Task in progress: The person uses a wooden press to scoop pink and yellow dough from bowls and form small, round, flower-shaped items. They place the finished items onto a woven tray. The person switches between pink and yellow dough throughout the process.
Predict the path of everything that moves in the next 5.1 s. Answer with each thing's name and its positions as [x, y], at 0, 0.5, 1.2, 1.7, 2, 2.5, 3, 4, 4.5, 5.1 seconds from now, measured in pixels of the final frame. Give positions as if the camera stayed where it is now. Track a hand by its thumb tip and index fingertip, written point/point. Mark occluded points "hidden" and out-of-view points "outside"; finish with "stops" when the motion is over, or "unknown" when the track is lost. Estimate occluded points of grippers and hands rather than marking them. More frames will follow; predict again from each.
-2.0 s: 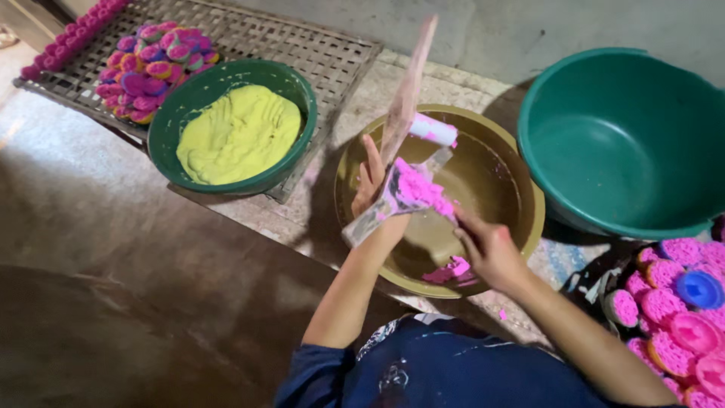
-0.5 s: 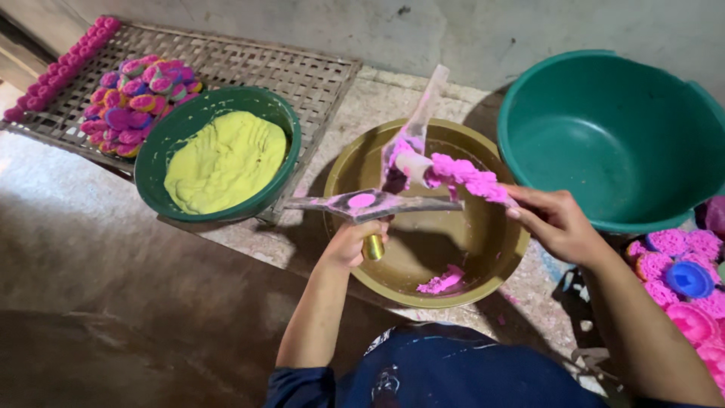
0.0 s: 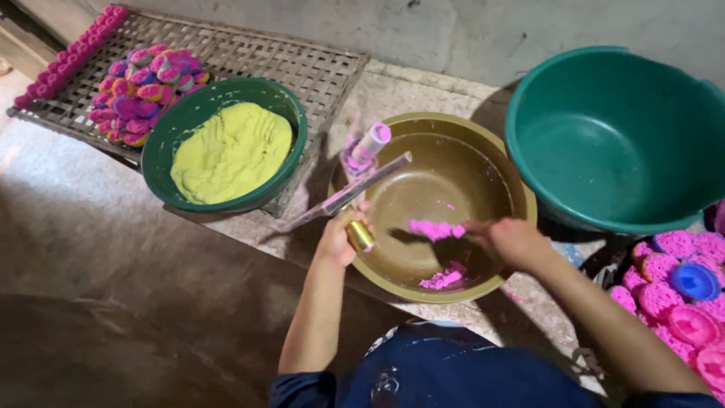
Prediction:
wooden dough press with brass barrel: [353, 181] [609, 276] outside outside outside outside outside outside outside outside
thin wooden spatula: [462, 230] [483, 220] stops
left hand: [361, 215]/[367, 206] [550, 317]/[570, 292] outside outside [705, 172]/outside [700, 167]/[720, 182] [710, 162]/outside [713, 230]/[721, 236] outside outside
right hand: [479, 239]/[467, 225] outside/[713, 191] outside outside outside outside outside outside outside outside

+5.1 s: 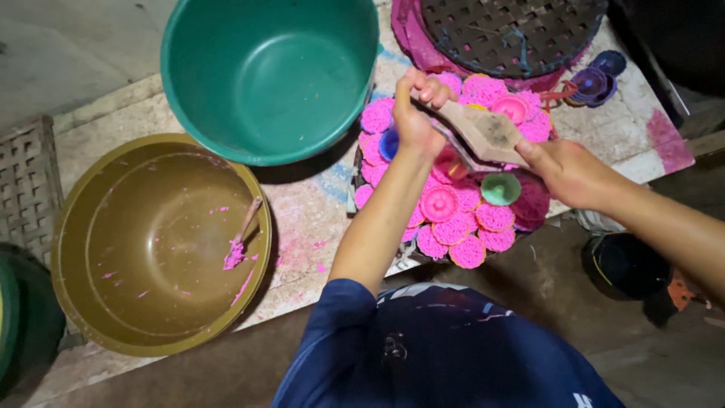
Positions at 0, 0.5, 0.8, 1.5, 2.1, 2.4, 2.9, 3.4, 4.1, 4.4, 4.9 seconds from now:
wooden dough press with brass barrel: [481, 136] [482, 138] [482, 125] [553, 123] [622, 135] [538, 217] outside [115, 384] [94, 319] [89, 323] [73, 325]
thin wooden spatula: [244, 232] [244, 232] [244, 232] [244, 232] [244, 232] [244, 232] [244, 232] [244, 232] [240, 262] [226, 306] [241, 298]
lump of pink dough: [244, 287] [244, 287] [244, 287] [244, 287] [244, 287] [244, 287] [244, 287] [244, 287] [247, 289] [237, 301] [242, 298]
left hand: [408, 72]/[415, 90] [418, 74]/[420, 92] [426, 67]/[431, 76] [434, 161]/[429, 152] [437, 140]/[432, 142] [510, 259]/[535, 219] outside/[352, 375] outside/[122, 403] [139, 329]/[127, 319] [128, 324]/[121, 319] [112, 327]/[89, 327]
right hand: [523, 145]/[535, 174] [526, 146]/[532, 171] [524, 141]/[531, 165] [590, 166]/[549, 178] [647, 196]/[589, 198] [575, 259]/[570, 226] outside/[408, 350] [164, 271]/[151, 266] [267, 263]/[274, 253] [250, 318]/[256, 293] [273, 297]/[281, 288]

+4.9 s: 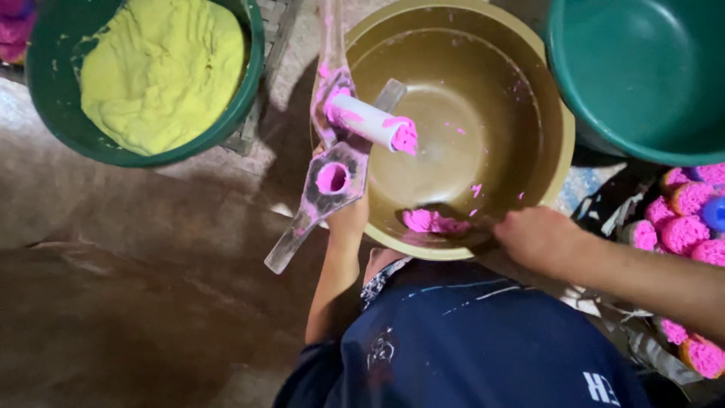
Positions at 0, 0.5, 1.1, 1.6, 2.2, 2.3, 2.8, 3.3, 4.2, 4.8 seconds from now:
wooden dough press with brass barrel: [336, 145] [344, 139] [445, 150] [417, 163] [397, 165] [406, 161] [384, 152] [362, 123] [336, 78] outside
thin wooden spatula: [470, 227] [475, 218] [483, 153] [496, 163] [492, 156] [486, 153] [472, 167] [461, 146] [433, 183] [437, 133]
lump of pink dough: [433, 222] [439, 215] [443, 145] [414, 166] [396, 168] [409, 166] [383, 168] [368, 138] [338, 97] hidden
left hand: [361, 171]/[349, 157] [363, 164]/[347, 149] [447, 182]/[441, 130] [417, 184]/[413, 140] [401, 176]/[396, 137] [401, 176]/[396, 130] [392, 168]/[376, 131] [388, 150]/[364, 115] [350, 106]/[327, 81] [634, 310]/[657, 290]
right hand: [509, 248]/[516, 245] [505, 225]/[505, 225] [518, 170]/[505, 161] [587, 196]/[577, 175] [577, 190]/[547, 173] [570, 187]/[545, 169] [553, 189]/[541, 172] [520, 179]/[517, 161] [463, 208]/[448, 185] outside

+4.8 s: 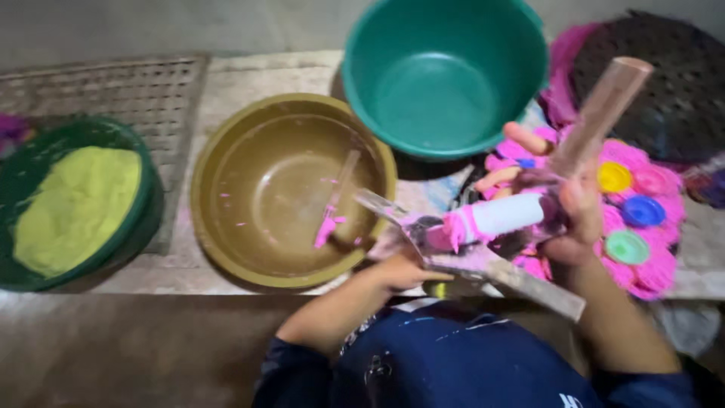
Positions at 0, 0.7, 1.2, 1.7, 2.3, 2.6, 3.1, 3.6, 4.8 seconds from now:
wooden dough press with brass barrel: [498, 224] [685, 226] [697, 161] [646, 146] [671, 135] [670, 153] [700, 167] outside [648, 188]
left hand: [465, 275]/[481, 254] [671, 261]/[669, 242] [621, 71]/[650, 62] [581, 76]/[590, 78] [602, 58]/[612, 61] [595, 134]/[606, 147] [587, 217]/[607, 177] [572, 224]/[591, 194] [589, 83]/[602, 111]
right hand: [566, 195]/[570, 116] outside outside/[695, 219] [680, 174]/[664, 215] [707, 167]/[691, 205] [720, 180]/[694, 216] outside/[693, 208] outside/[711, 227] [680, 221]/[655, 245]

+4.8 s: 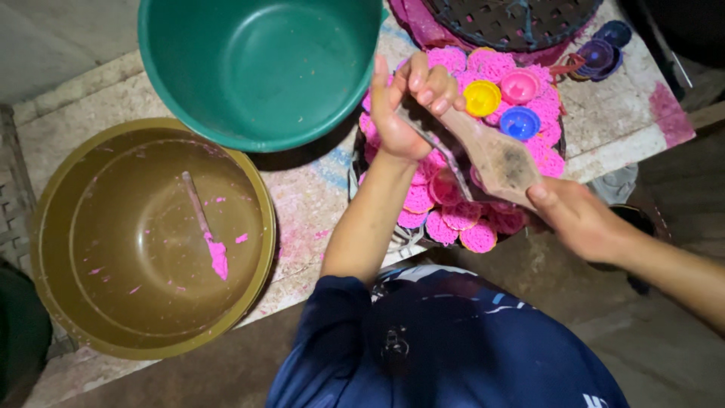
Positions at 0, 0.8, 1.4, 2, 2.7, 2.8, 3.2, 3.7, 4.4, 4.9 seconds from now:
wooden dough press with brass barrel: [493, 164] [496, 161] [503, 156] [531, 112] [443, 105] [432, 112] [423, 103] [449, 67] [486, 190] outside
left hand: [378, 57]/[408, 91] [389, 56]/[415, 88] [388, 79]/[438, 89] [439, 198]/[425, 152] [322, 60]/[347, 83] [323, 66]/[344, 90] [321, 50]/[339, 75] [399, 115]/[382, 90] [454, 244]/[452, 221] outside
right hand: [538, 187]/[528, 203] [543, 180]/[545, 213] [552, 179]/[534, 192] [592, 140]/[551, 162] [486, 96]/[502, 120] [473, 105]/[496, 131] [467, 102]/[478, 114] [497, 77]/[500, 107] [539, 243]/[543, 208] outside

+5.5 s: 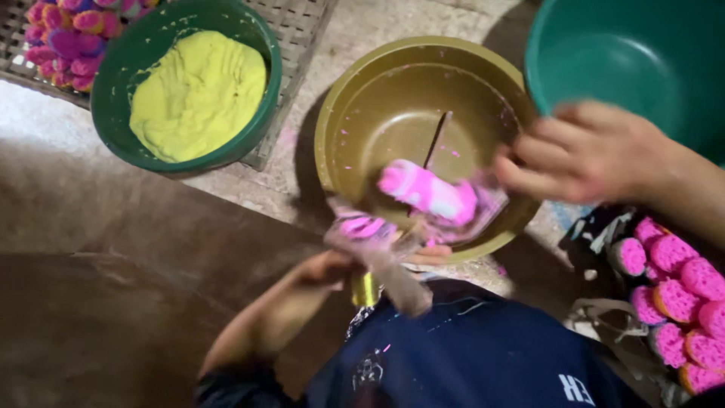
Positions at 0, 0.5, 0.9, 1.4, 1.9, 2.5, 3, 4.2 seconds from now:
wooden dough press with brass barrel: [408, 227] [352, 194] [356, 190] [387, 185] [362, 167] [377, 162] [341, 155] [348, 145]
thin wooden spatula: [434, 145] [447, 193] [490, 204] [474, 202] [443, 191] [439, 191] [432, 177] [429, 182]
left hand: [375, 241]/[380, 230] [380, 207]/[377, 192] [390, 198]/[377, 180] [401, 196]/[391, 161] [379, 190]/[373, 162] [375, 169]/[351, 131] [371, 175]/[358, 158] [366, 172]/[347, 143]
right hand: [531, 156]/[507, 157] [446, 183]/[439, 183] [510, 205]/[485, 194] [502, 200]/[481, 195] [486, 225]/[461, 198] [460, 211]/[450, 193] [483, 223]/[446, 169] [449, 212]/[434, 184]

